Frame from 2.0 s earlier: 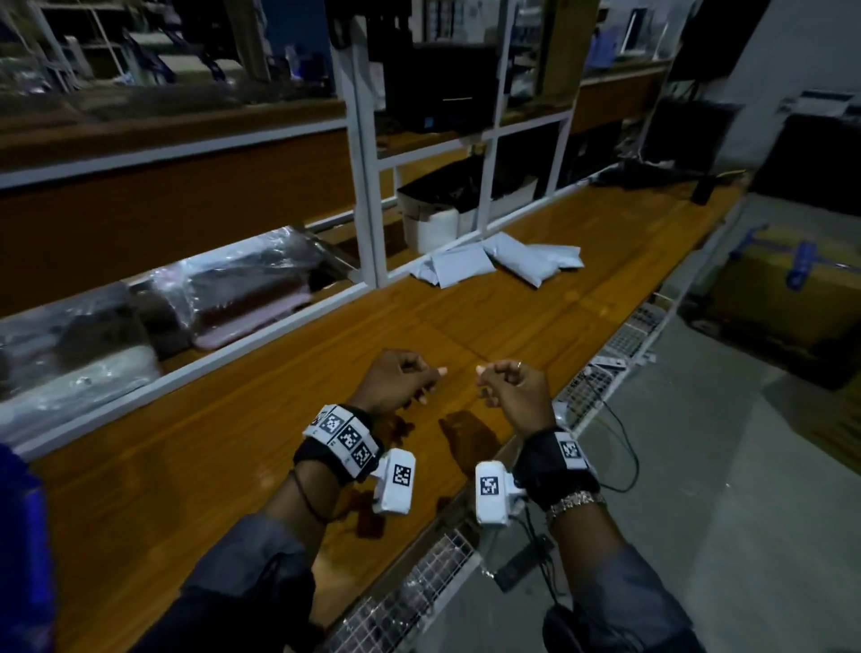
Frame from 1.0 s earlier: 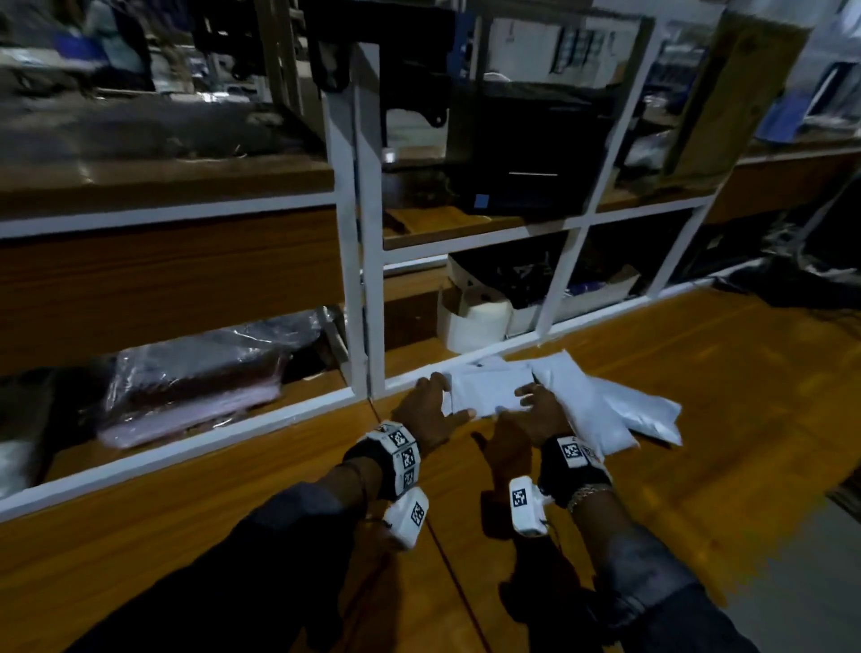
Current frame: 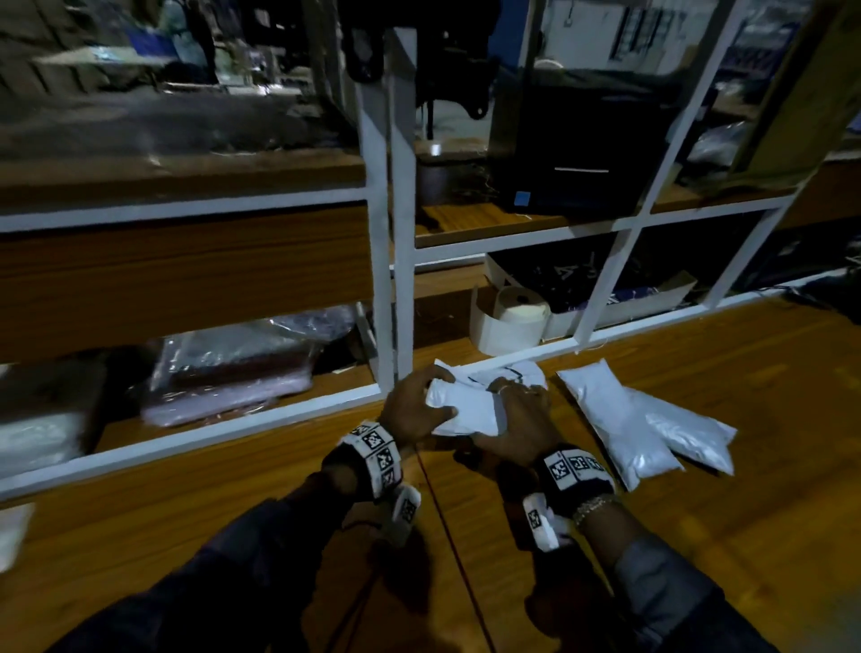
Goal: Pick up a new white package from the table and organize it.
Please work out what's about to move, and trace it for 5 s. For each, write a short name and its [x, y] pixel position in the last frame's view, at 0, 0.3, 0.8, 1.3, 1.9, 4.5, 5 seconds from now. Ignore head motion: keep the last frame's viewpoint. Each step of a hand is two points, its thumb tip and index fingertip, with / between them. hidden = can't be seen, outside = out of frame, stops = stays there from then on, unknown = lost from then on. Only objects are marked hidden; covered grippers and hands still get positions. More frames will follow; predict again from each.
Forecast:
flat white package: [465, 408] [331, 556] outside outside outside hidden outside
left hand: [454, 411]/[450, 383] [335, 535]/[331, 494] outside outside outside/[225, 649] unknown
right hand: [467, 435]/[485, 389] [352, 566]/[374, 488] outside outside outside/[244, 630] unknown

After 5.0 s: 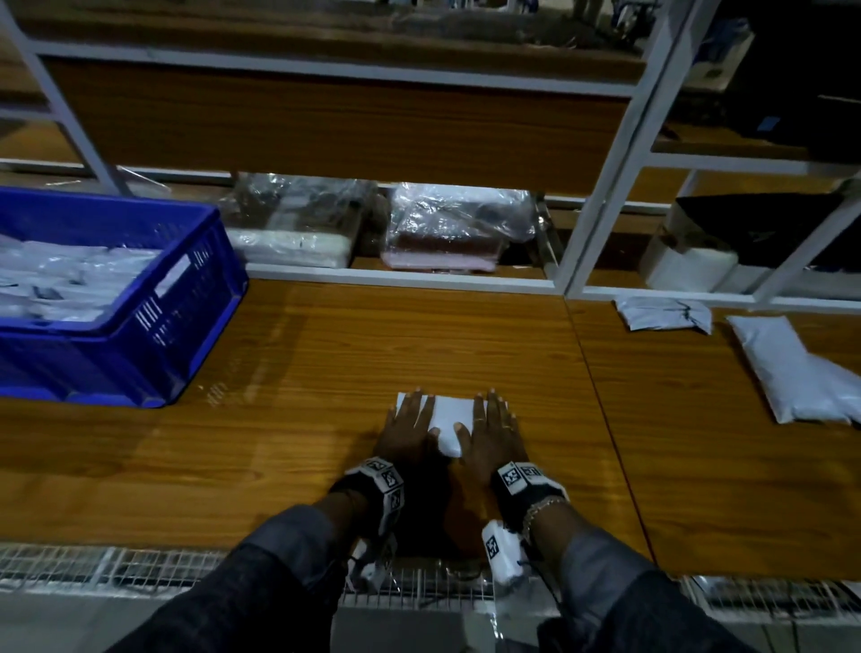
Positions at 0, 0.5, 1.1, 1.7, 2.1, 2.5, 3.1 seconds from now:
left hand: [437, 426]/[429, 411] [437, 431]/[438, 442] [436, 425]/[433, 400] [453, 424]/[445, 409] [443, 429]/[442, 424] [448, 425]/[437, 395] [439, 479]/[428, 405]
right hand: [459, 425]/[481, 395] [451, 424]/[457, 394] [451, 423]/[474, 392] [456, 426]/[457, 398] [456, 429]/[456, 399] [452, 434]/[460, 399] [473, 469]/[467, 412]

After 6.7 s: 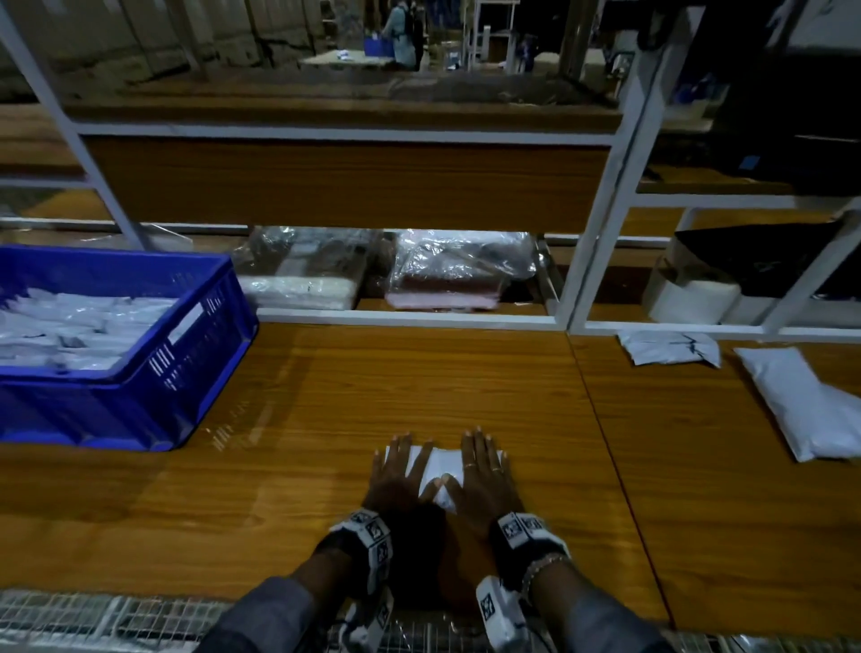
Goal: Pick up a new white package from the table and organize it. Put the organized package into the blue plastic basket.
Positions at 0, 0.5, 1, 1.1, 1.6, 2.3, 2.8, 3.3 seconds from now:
flat white package: hidden hidden [445, 471] [445, 471] [443, 481] [326, 444] outside outside

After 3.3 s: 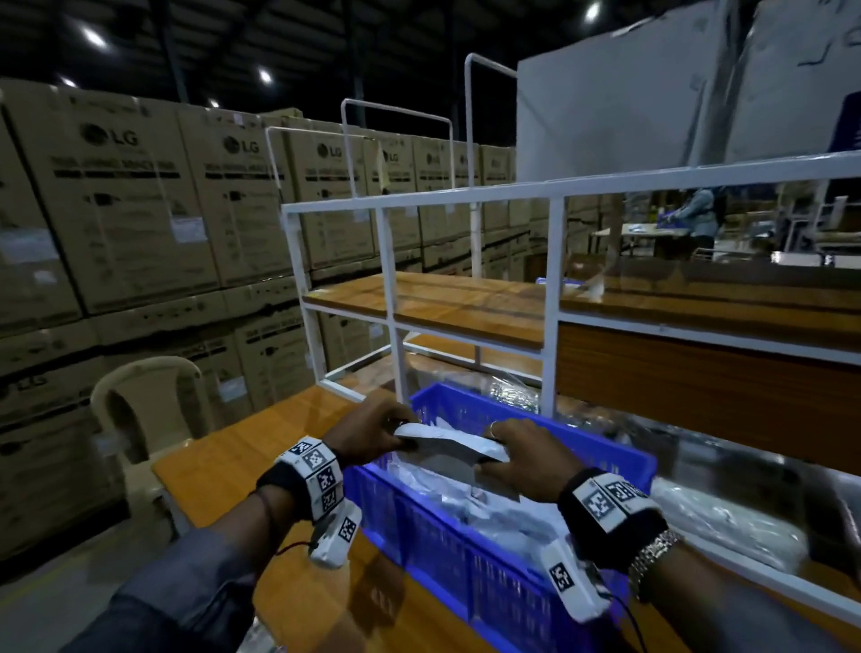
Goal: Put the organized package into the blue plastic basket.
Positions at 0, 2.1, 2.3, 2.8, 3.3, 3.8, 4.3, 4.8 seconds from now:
flat white package: [451, 452] [439, 499] [439, 492] [442, 489] hidden hidden hidden hidden
left hand: [418, 446]/[417, 438] [419, 476]/[413, 474] [427, 469]/[422, 473] [429, 466]/[432, 465] [431, 441]/[430, 440] [527, 404]/[519, 420] outside unknown
right hand: [475, 471]/[481, 454] [452, 495]/[458, 500] [444, 496]/[450, 498] [441, 506]/[459, 496] [446, 455]/[454, 450] [556, 424]/[564, 444] outside unknown

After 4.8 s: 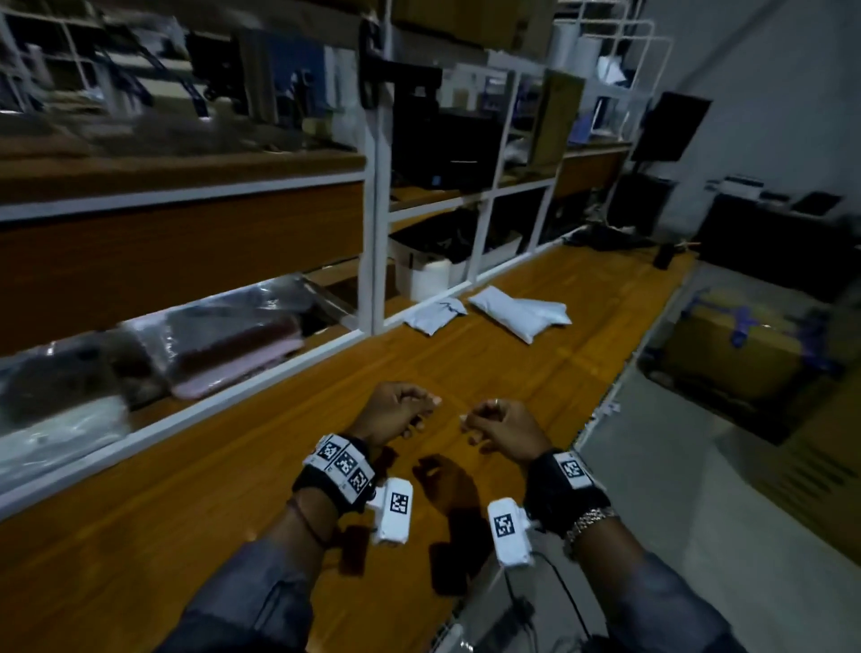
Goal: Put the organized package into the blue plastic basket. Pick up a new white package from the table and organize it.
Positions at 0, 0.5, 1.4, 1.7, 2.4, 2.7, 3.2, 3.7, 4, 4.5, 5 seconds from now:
white package with black marking: [435, 315] [435, 315] [436, 315] [436, 330] [366, 473] [350, 546] [342, 534] [359, 541] [361, 545] [360, 548] [357, 551]
left hand: [438, 400]/[433, 408] [427, 342]/[415, 338] [450, 321]/[427, 305] [445, 346]/[421, 325] [384, 496]/[350, 461] [347, 548]/[337, 548] [334, 539]/[327, 553] [342, 529]/[301, 524] [340, 545]/[307, 552] [344, 561]/[310, 542] [369, 591]/[322, 539]
right hand: [464, 414]/[470, 419] [454, 360]/[459, 352] [442, 324]/[430, 302] [447, 341]/[433, 318] [397, 485]/[365, 451] [377, 560]/[342, 515] [351, 530]/[332, 497] [362, 519]/[357, 479] [377, 541]/[376, 518] [385, 566]/[346, 522] [395, 567]/[361, 535]

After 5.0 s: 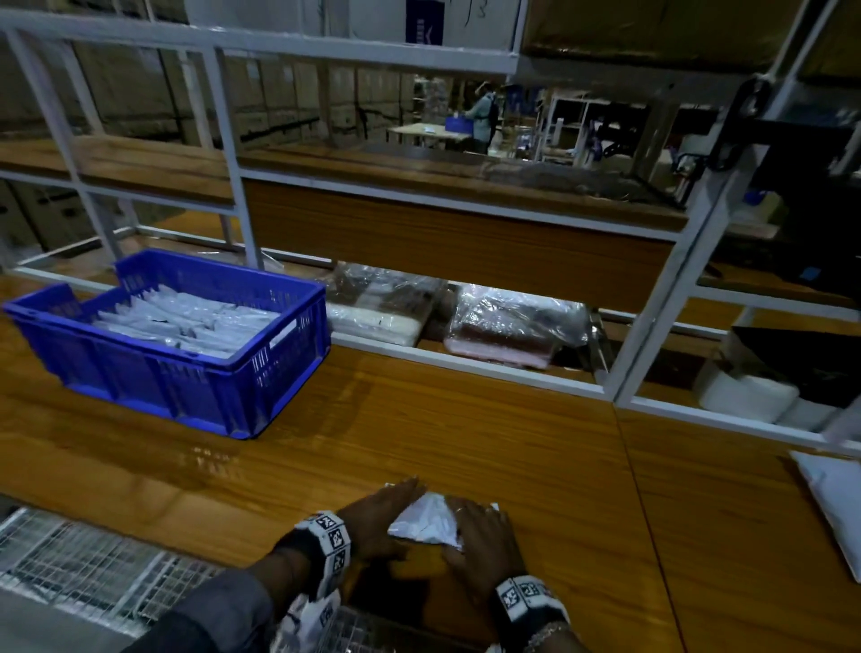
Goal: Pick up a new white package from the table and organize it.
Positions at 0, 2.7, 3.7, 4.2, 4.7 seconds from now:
white package with black marking: [433, 518] [442, 514] [444, 512] stops
left hand: [412, 544]/[421, 483] [445, 512]/[424, 476] unknown
right hand: [440, 555]/[445, 513] [448, 513]/[464, 484] unknown

